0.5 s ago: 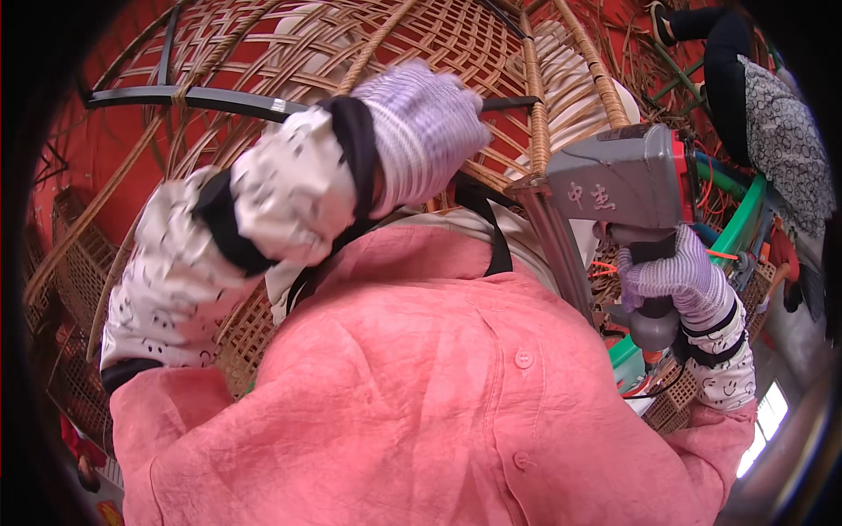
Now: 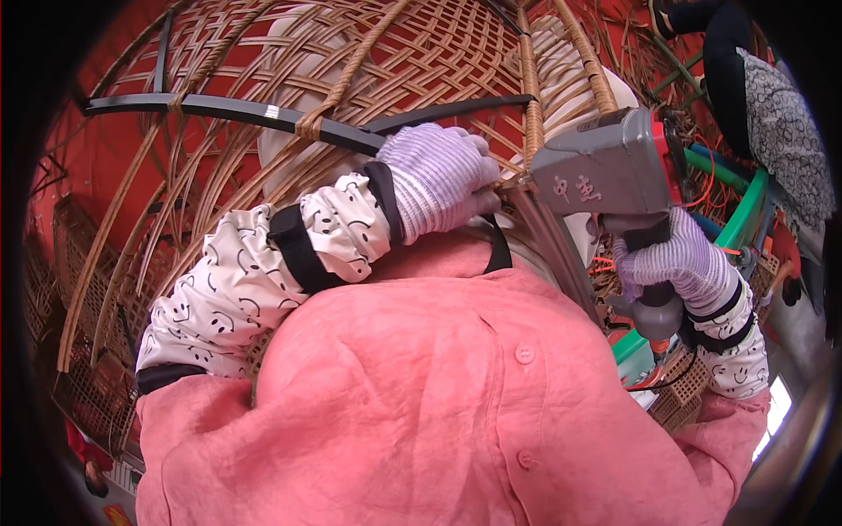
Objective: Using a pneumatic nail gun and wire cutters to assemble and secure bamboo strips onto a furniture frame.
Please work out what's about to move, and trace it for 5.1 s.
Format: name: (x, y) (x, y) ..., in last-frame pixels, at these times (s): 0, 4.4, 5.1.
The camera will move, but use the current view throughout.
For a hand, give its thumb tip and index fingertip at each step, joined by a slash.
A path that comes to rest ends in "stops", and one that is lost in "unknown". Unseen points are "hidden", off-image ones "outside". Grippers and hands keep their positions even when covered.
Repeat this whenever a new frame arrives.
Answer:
woven bamboo furniture frame with black metal bars: (368, 85) hidden (373, 6)
left hand: (484, 200)/(479, 180) (258, 103)/(263, 102) unknown

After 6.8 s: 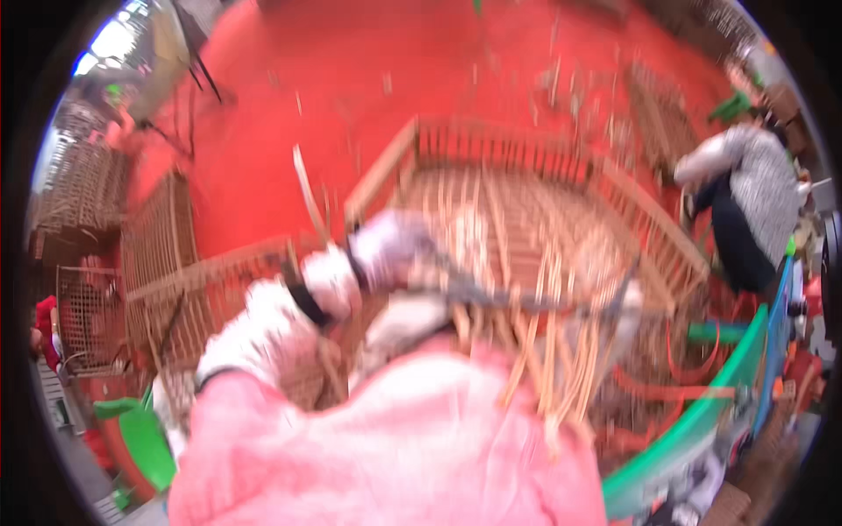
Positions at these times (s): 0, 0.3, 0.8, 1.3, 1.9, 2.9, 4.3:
woven bamboo furniture frame with black metal bars: (520, 224) (494, 264) (468, 244) (453, 245) (447, 243) (449, 247) (522, 239)
gray pneumatic nail gun: hidden (727, 350) (566, 269) (515, 282) (501, 278) (492, 276) (635, 506)
short bamboo strip piece: hidden (449, 274) (448, 299) (448, 304) (447, 306) hidden hidden
left hand: (433, 262)/(436, 251) (440, 278)/(439, 282) (435, 296)/(438, 289) (434, 301)/(432, 298) (440, 310)/(437, 302) (458, 313)/(454, 307) (417, 232)/(430, 217)
right hand: (712, 440)/(715, 428) (712, 398)/(714, 367) (576, 307)/(577, 304) (524, 320)/(529, 317) (516, 311)/(517, 310) (507, 311)/(505, 308) (650, 504)/(648, 510)

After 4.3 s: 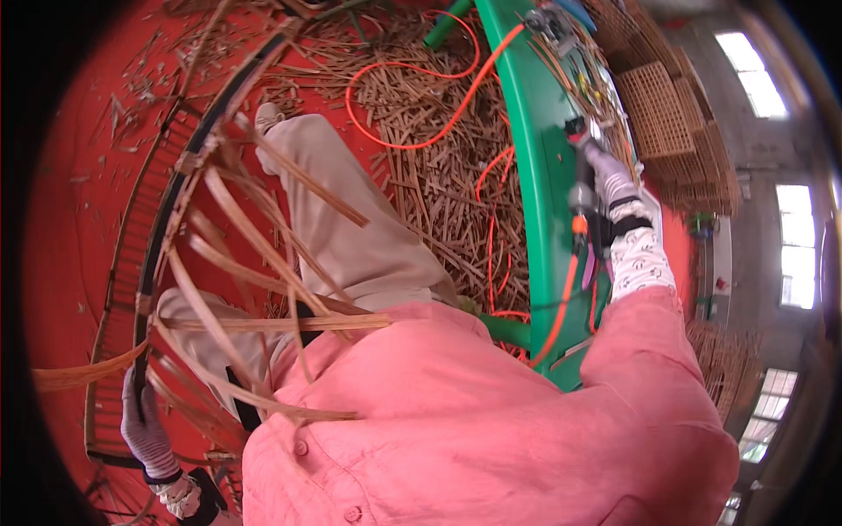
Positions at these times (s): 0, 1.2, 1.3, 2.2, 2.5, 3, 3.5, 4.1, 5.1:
woven bamboo furniture frame with black metal bars: (164, 250) (171, 248) (168, 229) (189, 196) (161, 241) (154, 306) (144, 330) (143, 340) (136, 352)
gray pneumatic nail gun: (581, 171) hidden hidden (582, 149) stops
pink-handled wire cutters: (589, 267) (480, 129) (419, 128) (340, 162) (314, 144) (211, 442) (232, 431) (231, 432) (236, 445)
left hand: (143, 389)/(132, 368) (194, 376)/(190, 368) (177, 332)/(172, 324) (279, 158)/(277, 153) (157, 244)/(146, 233) (195, 440)/(183, 424) (188, 440)/(184, 428) (189, 445)/(186, 438) (196, 454)/(188, 449)
right hand: (590, 155)/(596, 159) (479, 116)/(449, 103) (408, 125)/(383, 116) (309, 161)/(325, 172) (285, 127)/(284, 151) (180, 455)/(197, 453) (209, 451)/(229, 451) (205, 449)/(223, 450) (207, 459)/(222, 459)

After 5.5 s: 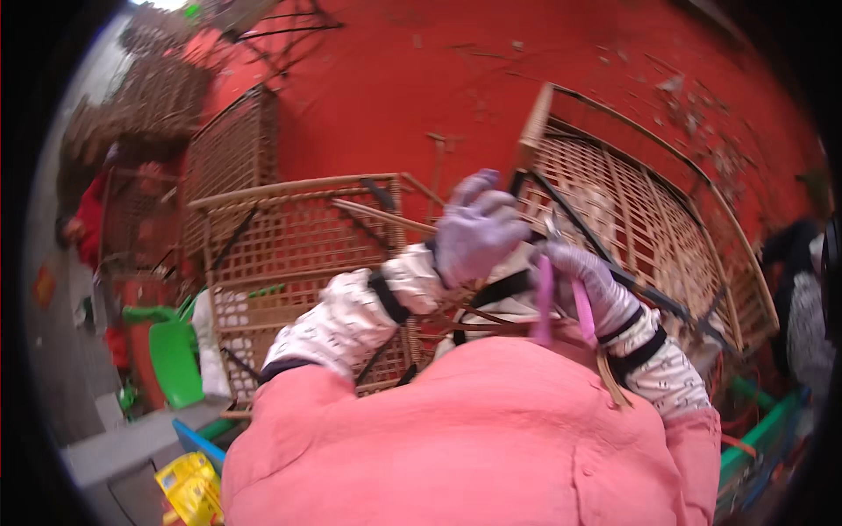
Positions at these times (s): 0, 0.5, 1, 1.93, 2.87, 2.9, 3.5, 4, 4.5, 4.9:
woven bamboo furniture frame with black metal bars: (631, 224) (672, 227) (678, 238) (717, 199) (665, 165) (665, 167) (735, 185) (752, 216) (774, 218) (733, 195)
pink-handled wire cutters: (560, 280) (735, 485) hidden hidden hidden hidden hidden hidden hidden hidden
long bamboo wrapping strip: hidden hidden hidden hidden (768, 304) (768, 304) (821, 308) (798, 352) hidden hidden
left hand: (511, 238)/(519, 235) (585, 263)/(598, 253) (638, 277)/(639, 266) (578, 171)/(585, 166) (718, 231)/(713, 190) (719, 233)/(711, 195) (754, 256)/(757, 241) (752, 189)/(749, 181) (764, 303)/(792, 279) (753, 296)/(761, 265)
right hand: (559, 248)/(542, 258) (759, 459)/(762, 463) (703, 499)/(714, 509) (741, 231)/(748, 218) (784, 261)/(779, 260) (783, 261)/(778, 260) (792, 274)/(791, 264) (789, 296)/(791, 289) (821, 323)/(811, 308) unknown

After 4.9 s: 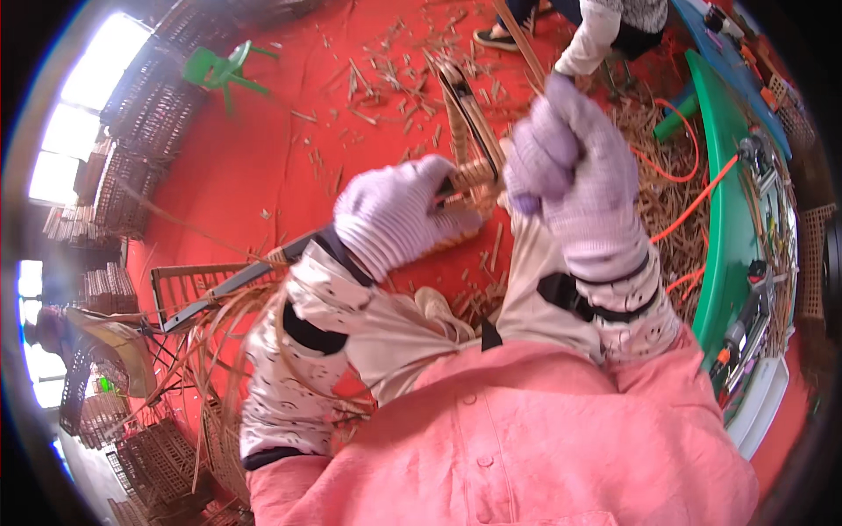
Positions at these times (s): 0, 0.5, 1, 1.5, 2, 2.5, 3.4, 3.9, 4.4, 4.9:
woven bamboo furniture frame with black metal bars: (316, 250) (362, 249) (341, 241) (272, 276) (272, 282) (275, 294) (283, 369) (263, 370) (247, 294) (342, 251)
long bamboo wrapping strip: (526, 55) (483, 164) hidden hidden hidden hidden hidden hidden (257, 135) (409, 97)
left hand: (464, 210)/(439, 177) (441, 175)/(420, 151) (354, 167)/(327, 155) (89, 312)/(88, 322) (90, 351)/(94, 361) (96, 375)/(103, 385) (113, 429)/(125, 437) (124, 452)/(140, 448) (241, 228)/(250, 248) (443, 201)/(410, 187)
right hand: (575, 76)/(570, 154) (572, 58)/(546, 99) outside/(409, 13) (464, 222)/(456, 241) (450, 219)/(436, 242) (458, 215)/(448, 226) (441, 287)/(441, 293) (441, 284)/(447, 285) (481, 196)/(481, 175) (484, 218)/(490, 172)

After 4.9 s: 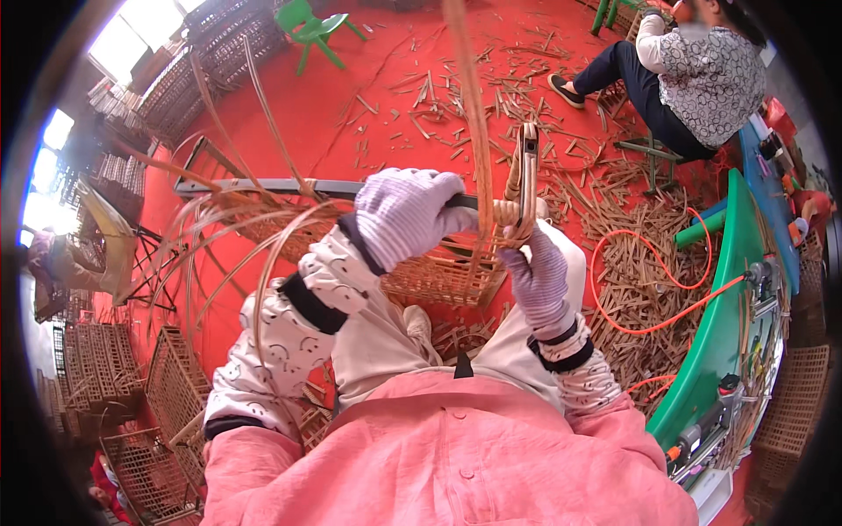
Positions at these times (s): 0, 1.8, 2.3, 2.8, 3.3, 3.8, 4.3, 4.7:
woven bamboo furniture frame with black metal bars: (368, 230) (351, 258) (358, 263) (346, 261) (356, 268) (359, 269) (299, 280) (293, 266)
long bamboo wrapping strip: (476, 125) (485, 86) (481, 113) (441, 192) (409, 258) hidden hidden hidden
left hand: (473, 221)/(449, 198) (509, 271)/(487, 235) (498, 263)/(514, 231) (477, 272)/(502, 251) (485, 312)/(479, 303) (511, 328)/(502, 312) (522, 192)/(509, 186) (508, 176)/(496, 156)
right hand: (499, 252)/(518, 214) (555, 100)/(571, 176) (476, 120)/(486, 139) (509, 259)/(507, 237) (510, 259)/(512, 234) (510, 261)/(509, 228) (500, 264)/(505, 236) (490, 251)/(501, 234)

